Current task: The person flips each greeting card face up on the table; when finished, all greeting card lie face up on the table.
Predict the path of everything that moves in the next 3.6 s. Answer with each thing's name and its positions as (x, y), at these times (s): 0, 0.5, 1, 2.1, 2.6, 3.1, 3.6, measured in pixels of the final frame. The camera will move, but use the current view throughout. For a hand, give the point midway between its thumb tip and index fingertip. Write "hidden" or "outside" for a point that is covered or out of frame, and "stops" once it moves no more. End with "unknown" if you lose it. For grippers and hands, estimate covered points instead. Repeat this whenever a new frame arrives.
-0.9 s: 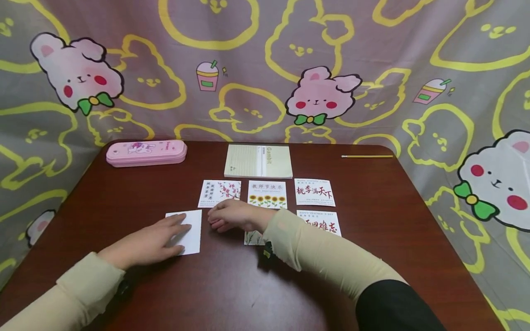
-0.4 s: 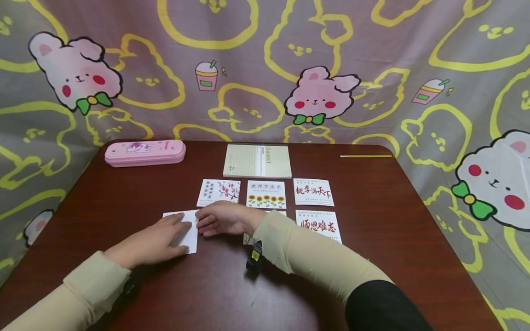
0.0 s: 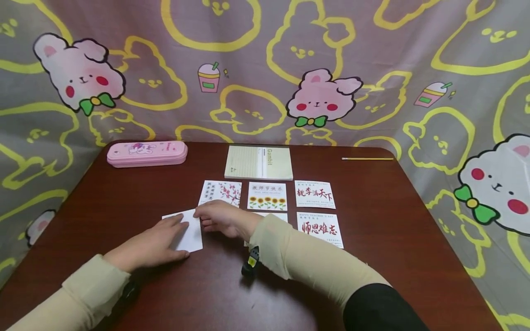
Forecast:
white greeting card with red calligraphy: (184, 231) (180, 232) (177, 230) (180, 203) (192, 209) (201, 223) (212, 229)
left hand: (188, 241) (187, 242) (184, 238) (169, 194) (168, 205) (180, 218) (192, 224)
right hand: (192, 216) (191, 213) (191, 212) (202, 200) (213, 203) (224, 211) (235, 218)

